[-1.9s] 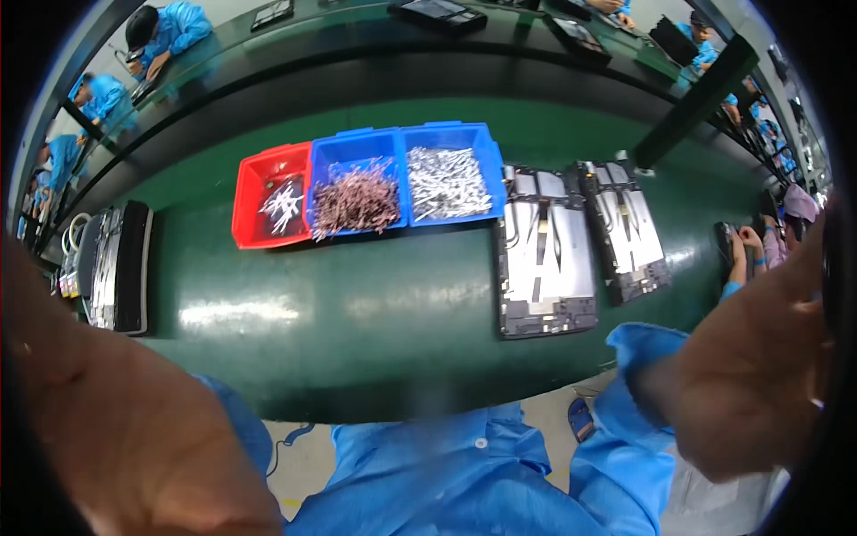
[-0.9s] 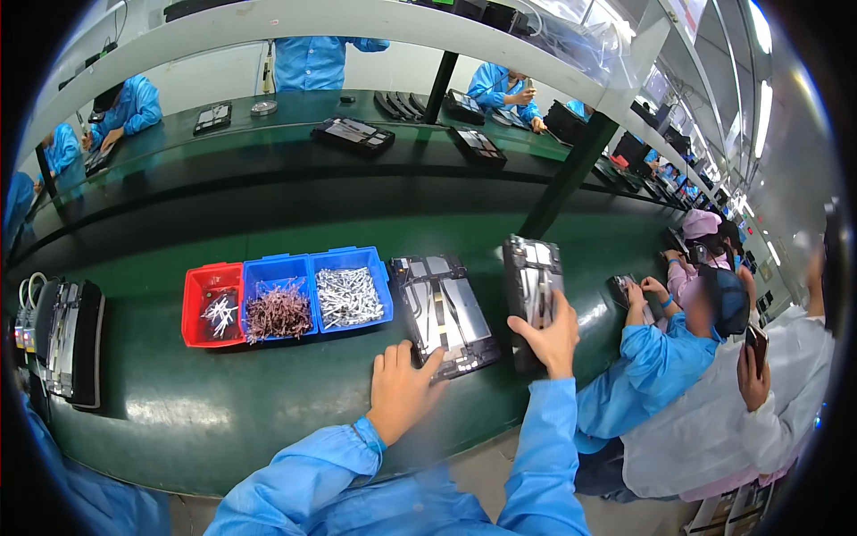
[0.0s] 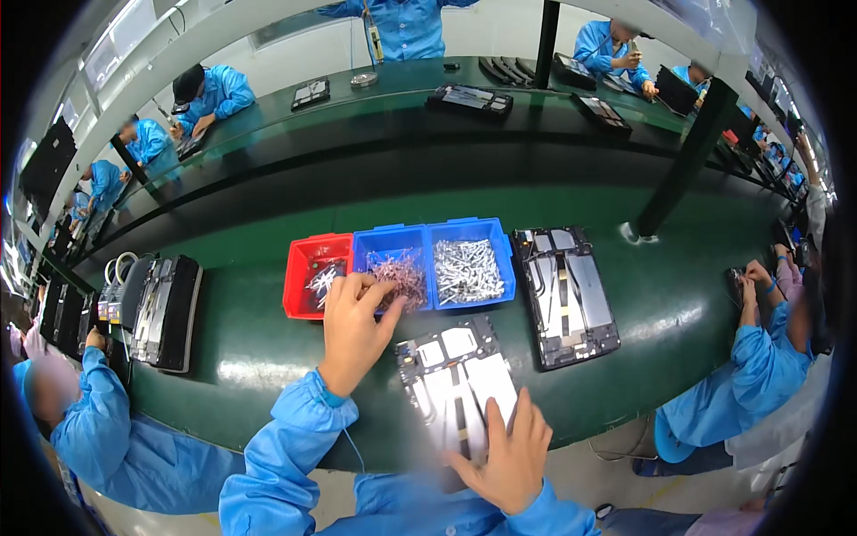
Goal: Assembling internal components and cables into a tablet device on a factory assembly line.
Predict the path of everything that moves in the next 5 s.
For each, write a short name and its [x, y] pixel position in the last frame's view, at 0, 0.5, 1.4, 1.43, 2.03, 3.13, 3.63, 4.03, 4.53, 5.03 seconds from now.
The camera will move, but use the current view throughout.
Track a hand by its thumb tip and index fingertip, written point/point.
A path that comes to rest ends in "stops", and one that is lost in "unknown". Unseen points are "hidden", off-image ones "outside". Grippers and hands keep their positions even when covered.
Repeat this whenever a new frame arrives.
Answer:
open black tablet assembly: [458, 395] [450, 407] [444, 418] stops
small pink-brown flex cable: hidden [390, 267] [411, 420] [410, 418] [403, 412] [396, 387] [393, 388] [392, 387] [394, 394] hidden
left hand: [395, 300]/[391, 285] [383, 274]/[381, 270] [402, 421]/[406, 418] [400, 421]/[404, 416] [396, 417]/[394, 407] [386, 386]/[385, 387] [387, 388]/[383, 391] [386, 389]/[383, 389] [388, 389]/[384, 387] [394, 386]/[387, 382]
right hand: [456, 447]/[503, 397] [488, 412]/[508, 387] [476, 415]/[498, 379] [479, 414]/[500, 379] [411, 422]/[409, 409] [407, 395]/[405, 386] [407, 395]/[402, 383] [406, 396]/[401, 383] [416, 393]/[420, 389] [456, 295]/[458, 290]

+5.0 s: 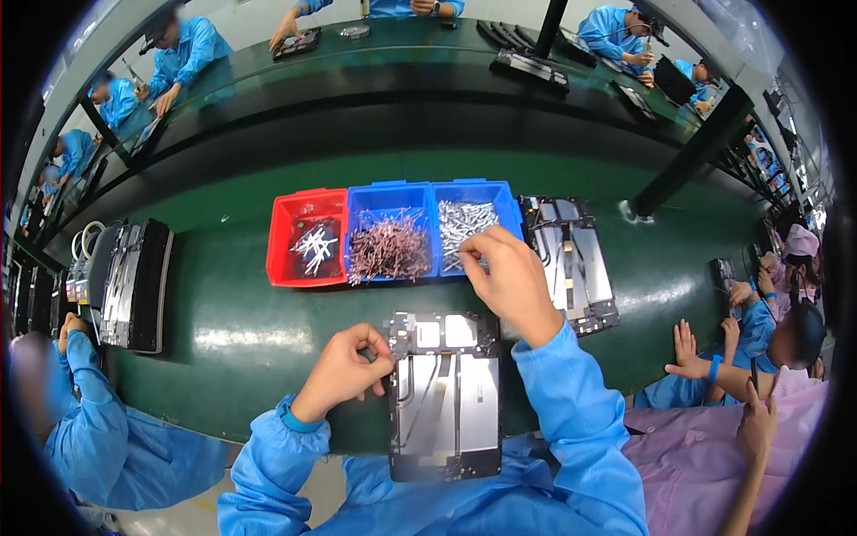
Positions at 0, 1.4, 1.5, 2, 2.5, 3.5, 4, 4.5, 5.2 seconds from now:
open black tablet assembly: [446, 395] [446, 395] [446, 395] [446, 395] [446, 395] [381, 352] [401, 362] [399, 355] [408, 360]
small white button strip: [465, 252] [432, 351] [433, 352] [432, 378] [494, 379] [528, 357] [460, 437] [453, 432] [462, 438]
white adhesive backing strip: hidden hidden hidden [425, 373] [300, 268] hidden hidden hidden hidden
left hand: [393, 360]/[384, 355] [420, 346]/[419, 350] [420, 351]/[420, 356] [419, 365]/[422, 372] [303, 287]/[299, 272] [405, 418]/[394, 406] [416, 399]/[400, 365] [418, 400]/[400, 365] [423, 400]/[399, 355]
right hand: [463, 261]/[465, 256] [446, 361]/[441, 352] [445, 359]/[441, 351] [443, 382]/[444, 372] [496, 371]/[497, 366] [529, 355]/[531, 354] [464, 438]/[469, 432] [448, 435]/[467, 430] [458, 436]/[475, 432]

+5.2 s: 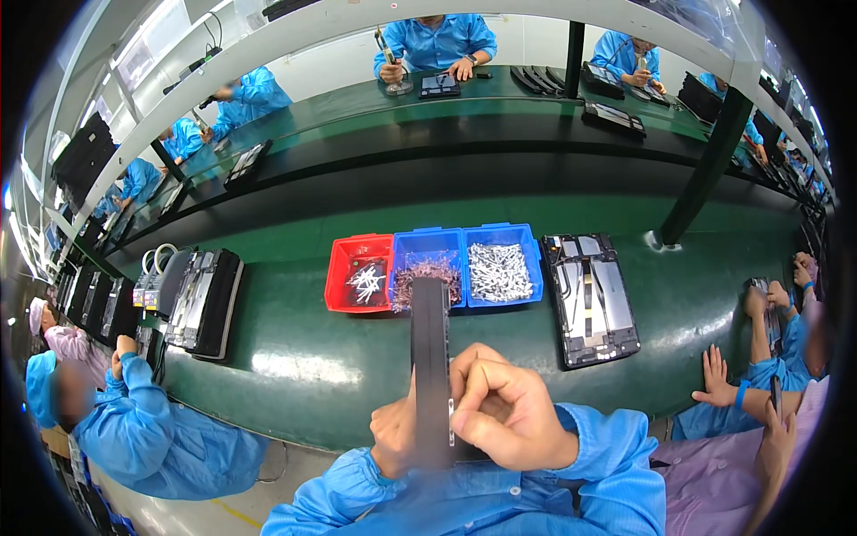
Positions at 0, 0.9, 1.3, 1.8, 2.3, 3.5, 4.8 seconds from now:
open black tablet assembly: [433, 374] [444, 377] [415, 365] [605, 287] [599, 293] stops
small white button strip: [453, 422] [474, 422] hidden hidden hidden hidden hidden
left hand: [443, 410]/[423, 367] [435, 412]/[431, 372] [414, 429]/[410, 399] [497, 380]/[494, 362] [495, 380]/[495, 372] [586, 368]/[557, 312] [384, 305]/[380, 282]
right hand: [449, 420]/[464, 418] [472, 447]/[480, 398] [525, 386]/[530, 334] [643, 302]/[638, 288] [638, 304]/[650, 295] [643, 295]/[653, 288] [466, 309]/[473, 303]

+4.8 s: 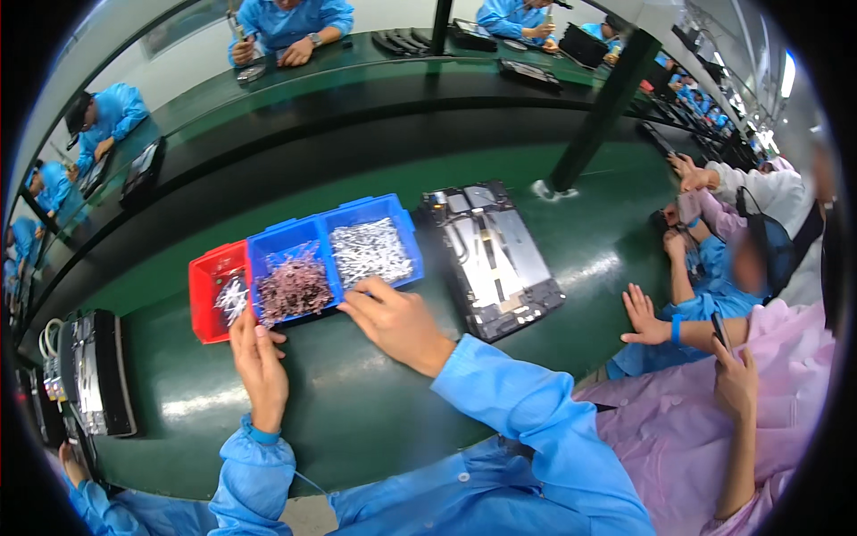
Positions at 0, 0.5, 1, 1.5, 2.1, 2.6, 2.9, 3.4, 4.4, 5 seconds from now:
left hand: [255, 329]/[245, 302] [311, 353]/[310, 372] [313, 348]/[298, 372] [316, 349]/[302, 373] stops
right hand: [342, 311]/[349, 302] [315, 371]/[331, 365] stops

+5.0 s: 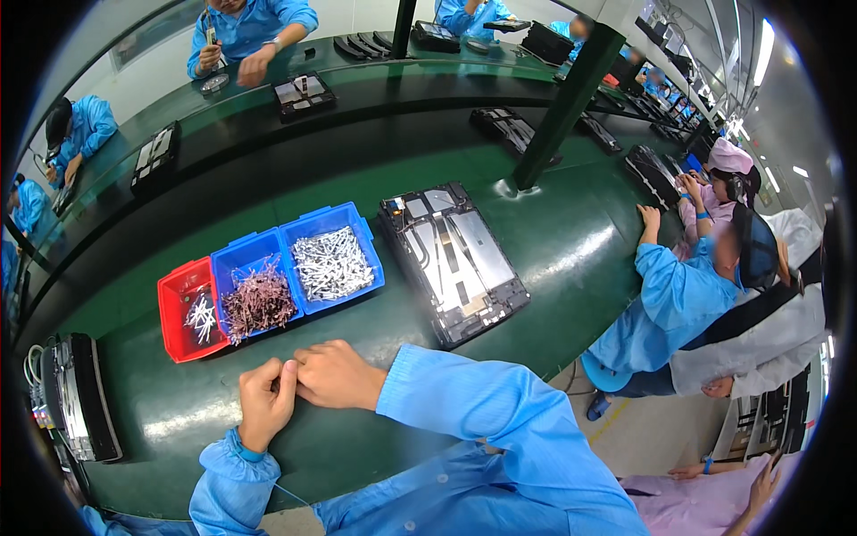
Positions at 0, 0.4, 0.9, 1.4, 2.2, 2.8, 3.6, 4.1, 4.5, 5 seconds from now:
open black tablet assembly: [512, 134] [512, 134] [512, 134] [512, 134] [512, 134] [472, 140] [430, 124] [382, 409] [355, 428] [365, 433]
small pink-brown flex cable: hidden hidden [260, 326] [273, 323] [252, 331] [325, 356] [317, 353] [281, 411] [329, 432] [331, 442]
left hand: [291, 361]/[280, 385] [288, 363]/[280, 385] [257, 335]/[251, 329] [270, 334]/[262, 322] [248, 337]/[245, 334] [321, 366]/[321, 357] [312, 364]/[311, 354] [268, 417]/[265, 407] [329, 444]/[326, 431] [326, 447]/[322, 436]

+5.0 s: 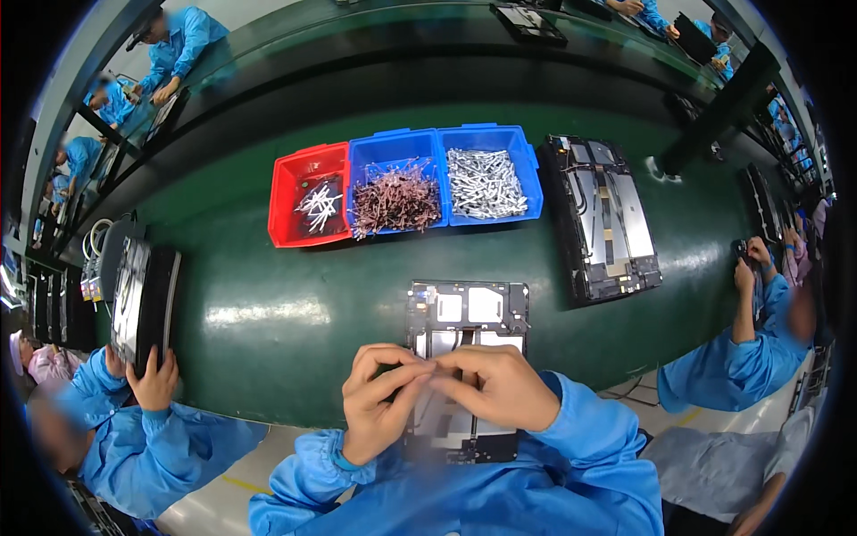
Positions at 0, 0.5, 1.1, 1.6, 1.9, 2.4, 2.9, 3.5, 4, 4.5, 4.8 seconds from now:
small pink-brown flex cable: [434, 370] [417, 333] [413, 333] [413, 336] [411, 336] [410, 336] [409, 337] [414, 337] hidden hidden hidden
small white button strip: hidden hidden hidden hidden hidden hidden hidden hidden [466, 197] [454, 232] [438, 309]
left hand: [422, 375]/[426, 362] [393, 349]/[406, 329] [400, 334]/[399, 333] [403, 337]/[400, 339] [403, 341]/[397, 342] [401, 337]/[398, 338] [403, 336]/[398, 339] [408, 332]/[399, 330] [407, 330]/[394, 329] [402, 311]/[399, 308] [428, 318]/[433, 327]
right hand: [438, 387]/[434, 360] [429, 345]/[426, 335] [432, 352]/[427, 338] [439, 350]/[428, 335] [433, 350]/[424, 334] [433, 350]/[425, 336] [432, 351]/[424, 334] [437, 344]/[443, 338] [481, 197]/[479, 189] [472, 213]/[473, 216] [448, 297]/[444, 296]

